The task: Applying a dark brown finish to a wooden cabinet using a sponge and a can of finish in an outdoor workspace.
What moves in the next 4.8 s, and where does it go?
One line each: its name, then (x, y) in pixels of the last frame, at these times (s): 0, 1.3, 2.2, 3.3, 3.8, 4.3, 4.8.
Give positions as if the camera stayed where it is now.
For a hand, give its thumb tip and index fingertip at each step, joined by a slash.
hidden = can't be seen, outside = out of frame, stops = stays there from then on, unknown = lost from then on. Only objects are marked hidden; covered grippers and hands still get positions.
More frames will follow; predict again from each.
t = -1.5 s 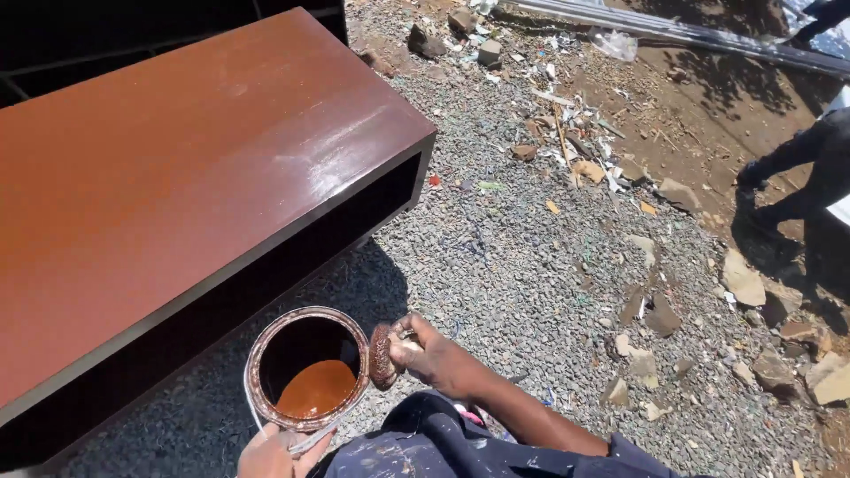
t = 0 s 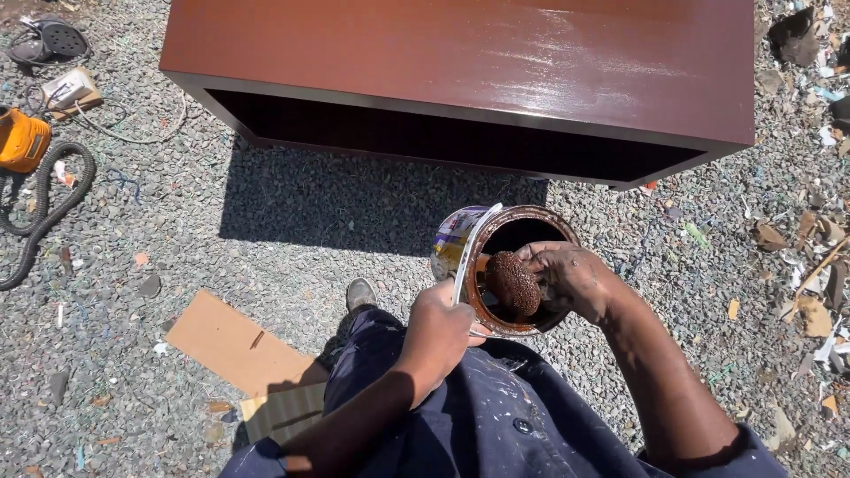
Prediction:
open can of brown finish: (505, 266) (415, 199) (437, 197) (612, 165) (647, 177) (667, 171) (659, 188)
brown-stained sponge: (513, 283) (419, 220) (423, 215) (643, 217) (655, 206) (681, 200) (770, 136)
left hand: (466, 313)/(456, 284) (364, 225)/(371, 211) (382, 217)/(389, 196) (580, 174)/(566, 174) (618, 188)/(597, 185) (646, 174)/(618, 171) (630, 200)/(603, 191)
right hand: (527, 269)/(512, 256) (433, 214)/(431, 215) (432, 220)/(435, 217) (656, 227)/(657, 213) (667, 212)/(670, 199) (703, 197)/(683, 198) (775, 134)/(780, 134)

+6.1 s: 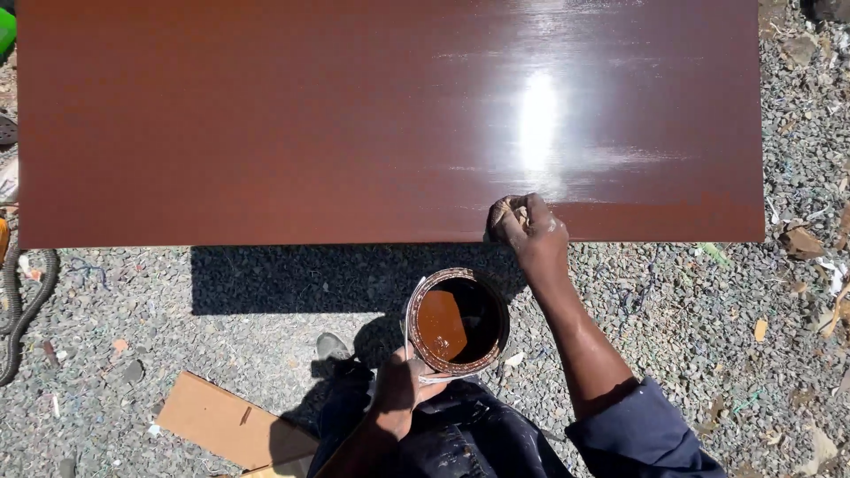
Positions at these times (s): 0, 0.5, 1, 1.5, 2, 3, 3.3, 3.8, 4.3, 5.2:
open can of brown finish: (454, 323) (288, 323) (170, 331) (147, 353) (152, 356) (172, 380) (176, 383) (213, 362) (186, 381) (265, 369)
brown-stained sponge: (506, 216) (318, 218) (110, 226) outside (146, 351) (235, 349) (221, 377) (266, 402) (224, 397) (283, 398)
left hand: (422, 366)/(422, 337) (253, 370)/(262, 347) (144, 385)/(149, 375) (134, 401)/(142, 383) (123, 418)/(146, 395) (132, 435)/(169, 401) (132, 432)/(169, 395) (171, 418)/(199, 386) (142, 430)/(178, 392) (215, 404)/(241, 369)
right hand: (505, 210)/(509, 210) (314, 213)/(326, 214) (99, 219)/(112, 215) outside (146, 368)/(160, 353) (248, 357)/(256, 342) (225, 368)/(228, 361) (264, 381)/(265, 373) (220, 382)/(229, 388) (300, 396)/(296, 384)

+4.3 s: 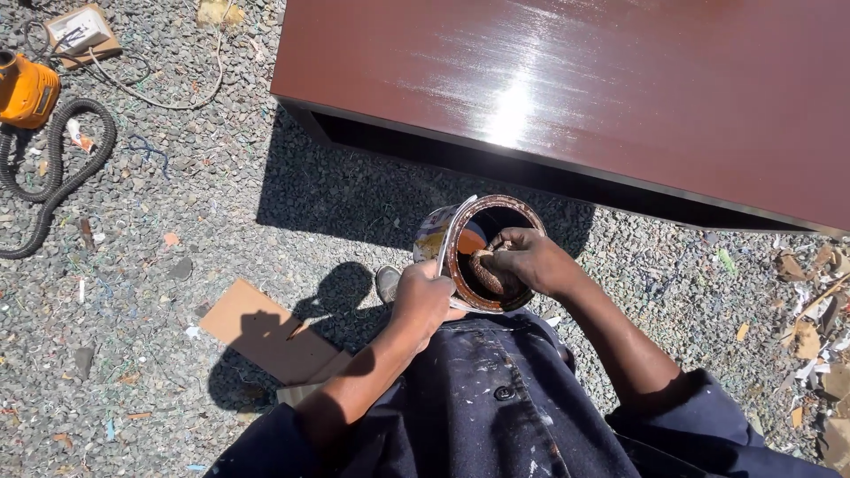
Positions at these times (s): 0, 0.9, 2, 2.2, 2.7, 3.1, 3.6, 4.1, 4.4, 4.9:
open can of brown finish: (481, 250) (542, 254) (712, 272) (693, 274) (669, 262) (623, 239) (469, 212) (353, 207) (346, 206) (391, 202)
brown-stained sponge: (490, 274) (539, 284) outside outside (781, 170) (675, 138) (499, 88) (261, 36) (287, 128) (395, 197)
left hand: (454, 281)/(445, 262) (513, 272)/(496, 254) (682, 264)/(660, 253) (666, 272)/(642, 258) (639, 268)/(618, 250) (586, 251)/(591, 246) (435, 237)/(448, 229) (342, 244)/(349, 235) (321, 237)/(315, 227) (354, 235)/(356, 221)
right hand: (490, 259)/(492, 267) (557, 284)/(552, 274) outside outside (784, 167)/(791, 176) (676, 140)/(682, 144) (497, 82)/(508, 88) (258, 36)/(281, 33) (286, 126)/(298, 122) (404, 206)/(407, 201)

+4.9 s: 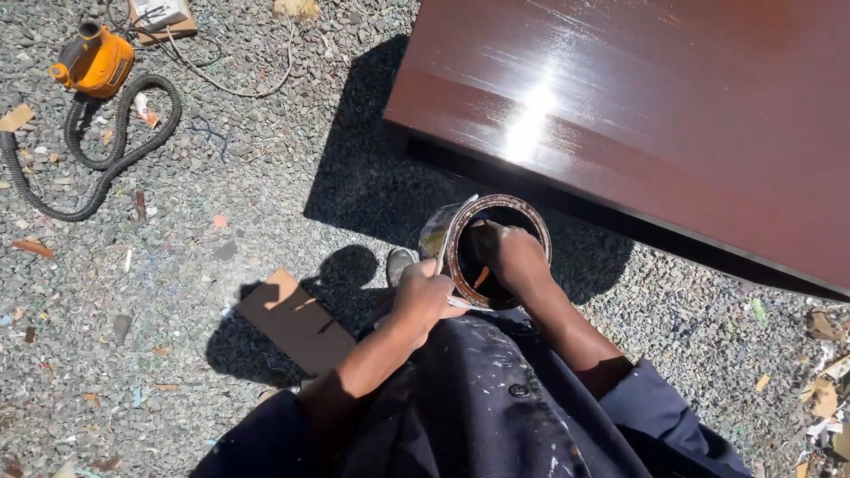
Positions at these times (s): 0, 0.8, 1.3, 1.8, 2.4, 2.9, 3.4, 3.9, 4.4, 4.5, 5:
open can of brown finish: (487, 250) (523, 274) (561, 297) (647, 347) (732, 396) (741, 429) (762, 449) (762, 434) (738, 427) (740, 427) (734, 412)
brown-stained sponge: (478, 236) (530, 285) (544, 332) (641, 384) (739, 445) (762, 456) (789, 477) (711, 430) (716, 435) (712, 442) (747, 477)
left hand: (451, 280)/(445, 260) (490, 298)/(480, 276) (521, 314)/(505, 289) (607, 362)/(581, 323) (697, 406)/(669, 369) (714, 433)/(684, 394) (735, 459)/(704, 411) (726, 442)/(695, 399) (712, 442)/(677, 403) (714, 439)/(682, 402) (705, 426)/(673, 387)
right hand: (487, 247)/(488, 241) (543, 282)/(531, 273) (557, 322)/(542, 312) (672, 384)/(653, 355) (774, 456)/(758, 426) (799, 467)/(775, 437) outside/(802, 467) (708, 461)/(724, 457) (720, 461)/(733, 441) (722, 473)/(719, 455) outside/(747, 471)

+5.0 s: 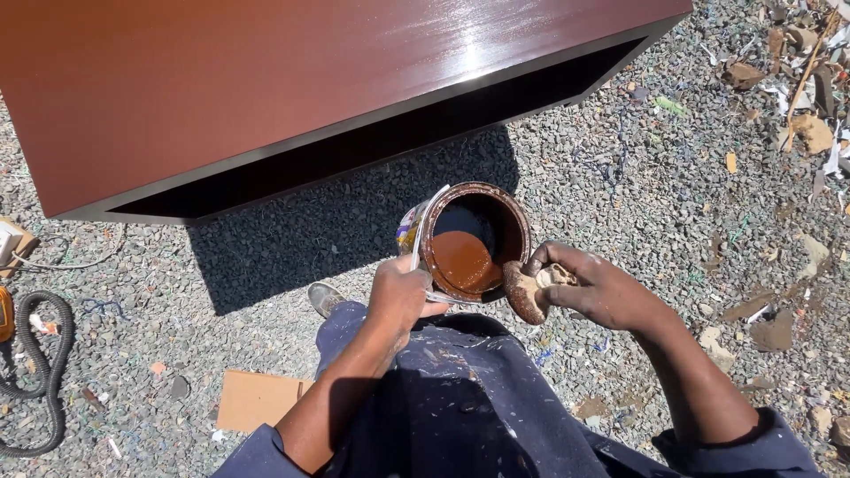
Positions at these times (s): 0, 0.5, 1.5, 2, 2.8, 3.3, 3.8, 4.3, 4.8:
open can of brown finish: (467, 242) (463, 246) (397, 195) (510, 151) (569, 102) (532, 155) (461, 158) (297, 219) (211, 276)
brown-stained sponge: (530, 289) (537, 258) (417, 204) (542, 119) outside outside (427, 35) (241, 85) (38, 153)
left hand: (425, 276)/(416, 258) (411, 287)/(402, 262) (342, 217)/(354, 196) (463, 162)/(473, 159) (528, 115)/(543, 118) (484, 164)/(484, 178) (419, 187)/(440, 176) (263, 259)/(286, 240) (204, 312)/(190, 321)
right hand: (536, 301)/(539, 283) (543, 271)/(539, 229) (430, 209)/(438, 192) (553, 103)/(546, 122) outside outside (423, 28)/(443, 19) (233, 80)/(255, 84) (24, 155)/(43, 129)

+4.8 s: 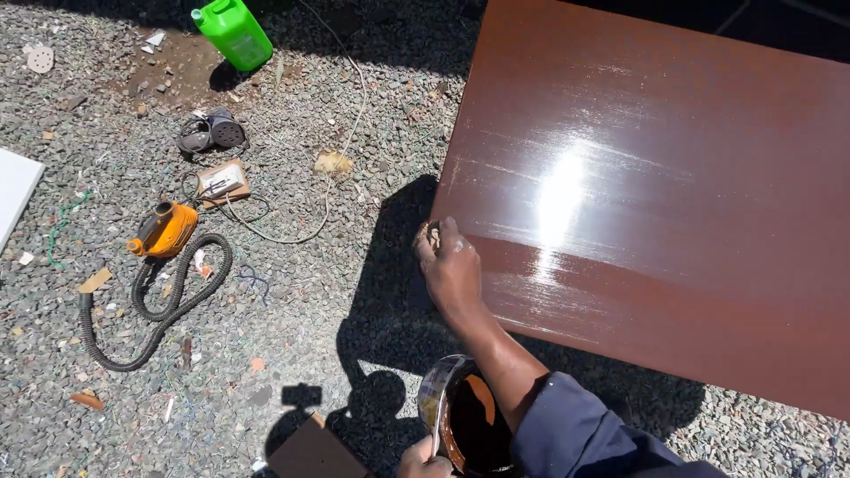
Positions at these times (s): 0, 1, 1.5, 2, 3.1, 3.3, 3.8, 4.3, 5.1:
open can of brown finish: (467, 418) outside outside outside outside outside outside outside outside
brown-stained sponge: (430, 239) (588, 436) (604, 460) outside outside outside outside outside outside
left hand: (438, 451)/(434, 466) outside outside outside outside outside outside outside outside
right hand: (424, 238)/(445, 218) (607, 453)/(604, 445) outside/(636, 474) outside outside outside outside outside/(691, 463) outside

